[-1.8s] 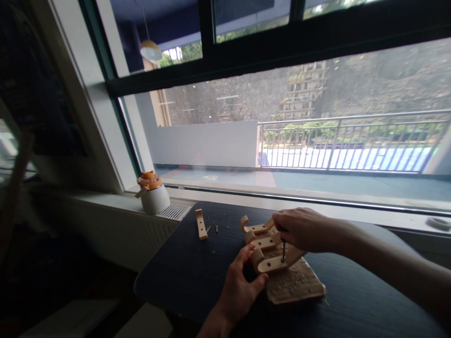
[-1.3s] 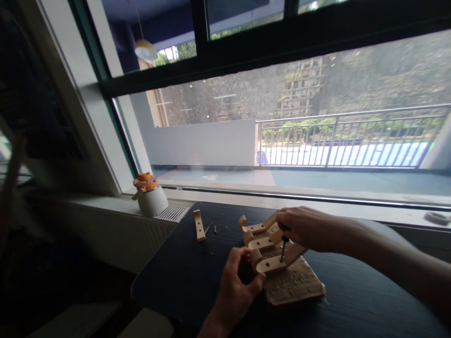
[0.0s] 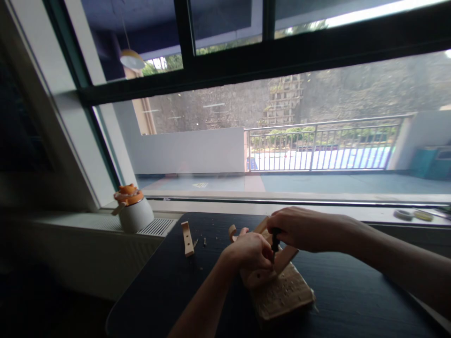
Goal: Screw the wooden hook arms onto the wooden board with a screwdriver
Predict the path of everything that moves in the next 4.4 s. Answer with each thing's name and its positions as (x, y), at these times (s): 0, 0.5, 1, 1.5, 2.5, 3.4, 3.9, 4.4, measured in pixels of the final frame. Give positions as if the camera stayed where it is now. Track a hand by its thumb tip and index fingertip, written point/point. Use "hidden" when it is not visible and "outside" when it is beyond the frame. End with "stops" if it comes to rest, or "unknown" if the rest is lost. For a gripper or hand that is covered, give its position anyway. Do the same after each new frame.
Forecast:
left hand: (271, 268)/(272, 268) (271, 269)/(273, 269) (271, 269)/(271, 269) (271, 271)/(270, 267) (251, 276)/(250, 262) (242, 282)/(247, 258) (257, 270)/(260, 251) (277, 276)/(270, 275)
right hand: (280, 236)/(277, 241) (279, 236)/(277, 241) (274, 229)/(275, 238) (272, 234)/(271, 242) (276, 232)/(270, 237) (268, 233)/(268, 240) (269, 234)/(269, 241) (273, 236)/(273, 243)

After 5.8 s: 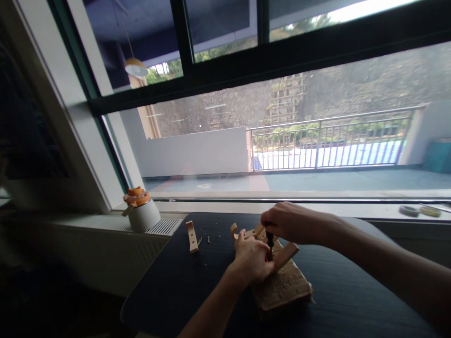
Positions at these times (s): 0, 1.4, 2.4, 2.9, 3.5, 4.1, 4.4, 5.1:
left hand: (279, 261)/(274, 266) (277, 268)/(272, 267) stops
right hand: (269, 227)/(271, 234) (268, 232)/(272, 238) (274, 235)/(266, 232) (273, 235)/(273, 239) (273, 235)/(275, 242) stops

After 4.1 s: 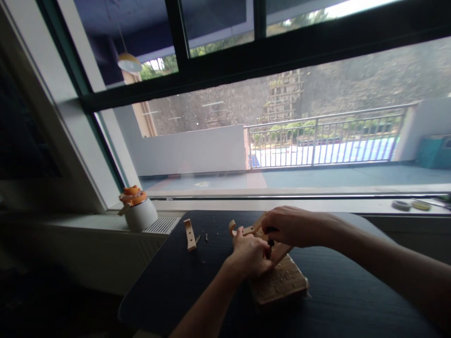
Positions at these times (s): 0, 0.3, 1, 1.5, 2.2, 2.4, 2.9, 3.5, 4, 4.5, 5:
right hand: (272, 235)/(270, 241) (272, 234)/(272, 240) (269, 235)/(271, 240) (269, 234)/(271, 240) (266, 234)/(265, 240) (268, 234)/(268, 238) (272, 236)/(273, 243) (263, 236)/(262, 241) (268, 239)/(260, 235) (272, 235)/(270, 238) (272, 233)/(269, 238)

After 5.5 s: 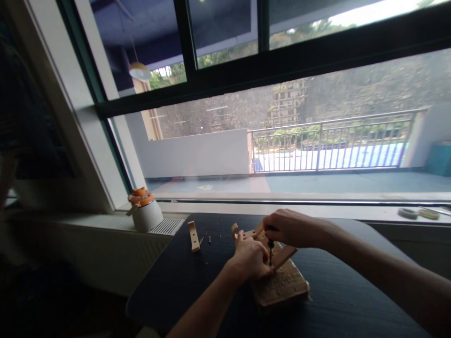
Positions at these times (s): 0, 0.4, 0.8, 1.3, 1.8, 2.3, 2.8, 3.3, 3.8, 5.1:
small black-handled screwdriver: (271, 243) (269, 241) (270, 242) (269, 241) (270, 240) (270, 241) (267, 236) stops
right hand: (270, 234)/(270, 238) (270, 231)/(267, 236) (269, 232)/(265, 232) (262, 231)/(262, 224) (266, 226)/(262, 224) (270, 228)/(264, 225) (269, 228)/(264, 223) (272, 230)/(264, 222) (271, 228)/(262, 220) (270, 227)/(264, 220)

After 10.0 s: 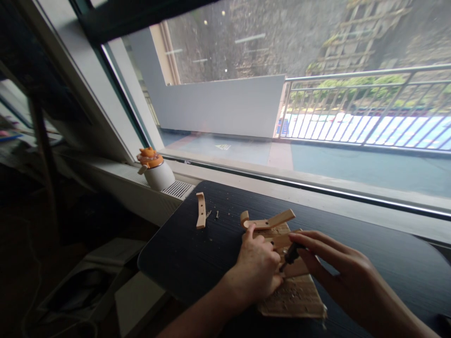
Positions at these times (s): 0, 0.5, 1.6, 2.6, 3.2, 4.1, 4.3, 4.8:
curved wooden hook arm: (286, 270) (285, 270) (286, 270) (275, 271) stops
left hand: (284, 278)/(276, 272) (284, 278)/(275, 272) (283, 276)/(276, 272) (256, 280)/(256, 257) stops
right hand: (302, 253)/(287, 240) (297, 251)/(288, 240) (299, 251)/(290, 236) (297, 253)/(285, 234) (296, 250)/(285, 235) (292, 247)/(284, 234) (297, 251)/(280, 235) (297, 248)/(284, 231)

